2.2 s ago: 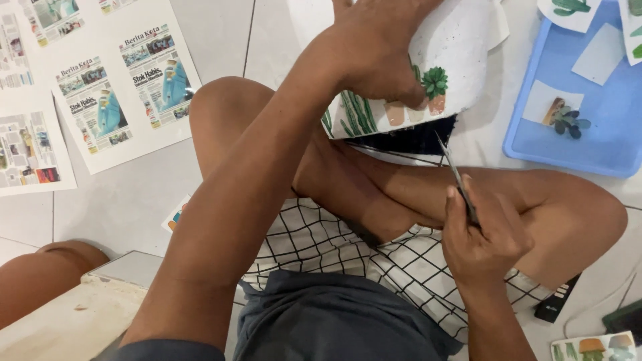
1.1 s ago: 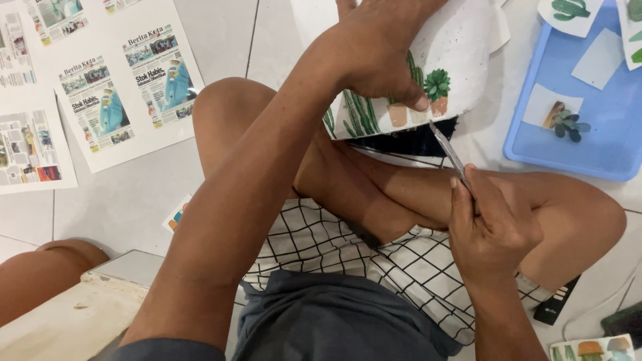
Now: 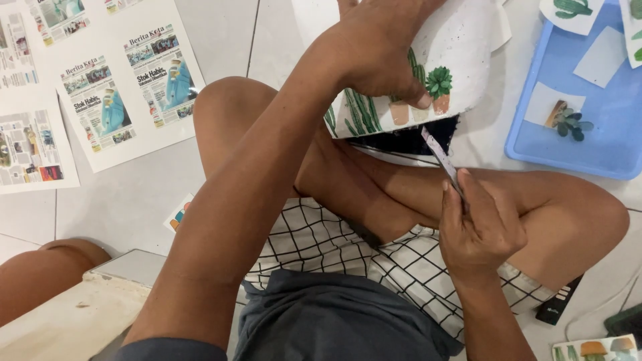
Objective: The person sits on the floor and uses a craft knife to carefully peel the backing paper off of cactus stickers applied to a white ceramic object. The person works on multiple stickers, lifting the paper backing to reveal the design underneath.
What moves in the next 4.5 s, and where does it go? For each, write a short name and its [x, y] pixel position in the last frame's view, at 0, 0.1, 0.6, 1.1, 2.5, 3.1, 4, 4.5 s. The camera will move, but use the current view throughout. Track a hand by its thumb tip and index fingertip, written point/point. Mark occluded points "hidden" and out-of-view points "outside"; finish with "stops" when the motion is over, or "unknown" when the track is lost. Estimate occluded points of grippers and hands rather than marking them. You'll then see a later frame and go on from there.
metal craft knife: [449, 168] [448, 168] [447, 168] [444, 169] [449, 167] [452, 165] [490, 130] [473, 121]
right hand: [454, 179]/[465, 173] [451, 174]/[461, 170] [451, 174]/[460, 170] [446, 175]/[457, 169] [452, 174]/[464, 169] [454, 170]/[466, 166] [490, 141]/[505, 119] [476, 132]/[487, 116]

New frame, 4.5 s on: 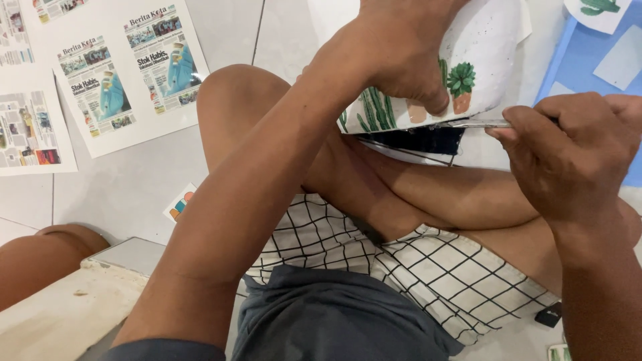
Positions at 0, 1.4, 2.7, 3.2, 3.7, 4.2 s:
metal craft knife: [494, 123] [495, 114] [500, 119] [510, 124] [502, 133] [490, 130]
left hand: [439, 116]/[473, 8] [438, 113]/[452, 35] [436, 114]/[459, 30] [438, 120]/[460, 29] [446, 113]/[462, 26] [435, 115]/[457, 30]
right hand: [497, 135]/[508, 118] [500, 116]/[518, 108] [507, 120]/[527, 121] [509, 129]/[526, 115] [504, 135]/[512, 123] [490, 133]/[500, 126]

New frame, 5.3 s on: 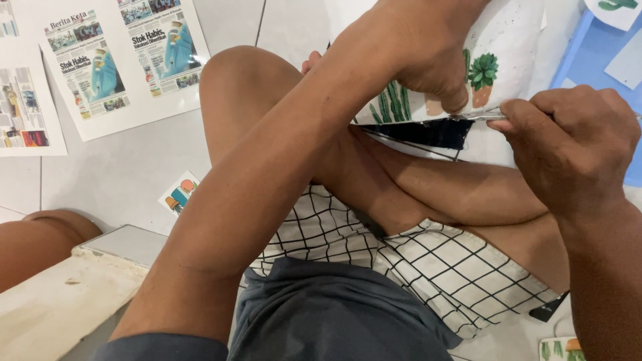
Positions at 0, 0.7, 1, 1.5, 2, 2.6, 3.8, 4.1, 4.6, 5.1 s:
metal craft knife: [496, 115] [495, 112] [500, 110] [507, 105] [507, 101] [510, 101] [490, 151] [488, 151] [481, 155] [494, 169]
left hand: [449, 109]/[462, 44] [456, 110]/[452, 58] [452, 106]/[451, 59] [456, 107]/[446, 72] [455, 111]/[457, 54] [451, 112]/[449, 69] [458, 111]/[475, 31] [453, 90]/[466, 36] [450, 90]/[459, 40] [447, 86]/[455, 46]
right hand: [499, 123]/[513, 114] [499, 119]/[508, 104] [498, 113]/[519, 104] [506, 105]/[523, 90] [520, 74]/[518, 83] [517, 90]/[526, 82] [495, 146]/[493, 145] [493, 144]/[490, 142] [482, 147]/[483, 145] [455, 128]/[474, 127]

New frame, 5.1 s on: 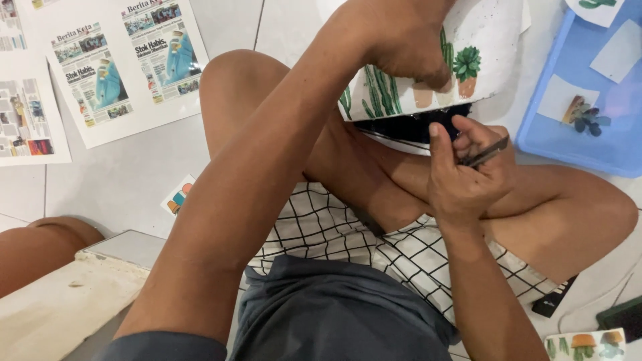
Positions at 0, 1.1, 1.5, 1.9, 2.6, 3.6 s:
metal craft knife: [478, 157] [476, 145] [479, 154] [479, 153] [475, 154] [474, 143]
right hand: [439, 120]/[456, 118] [458, 114]/[452, 120] [462, 121]/[456, 126] [460, 122]/[455, 128] [457, 113]/[465, 109] [469, 111]/[464, 110]

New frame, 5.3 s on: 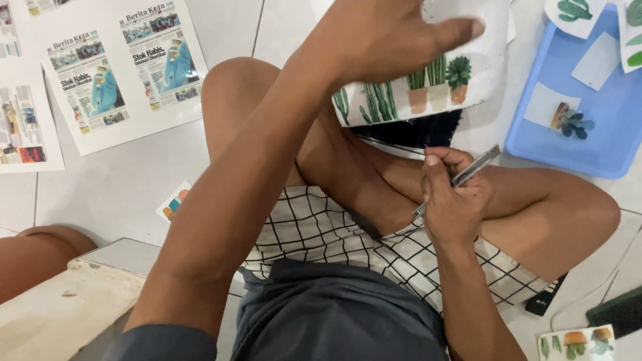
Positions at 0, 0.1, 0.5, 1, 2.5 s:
metal craft knife: [459, 178] [466, 178] [475, 191] [473, 192] [456, 232]
right hand: [432, 152]/[428, 155] [440, 154]/[436, 157] [458, 165]/[453, 168] [454, 168]/[451, 170] [436, 210]/[421, 189]

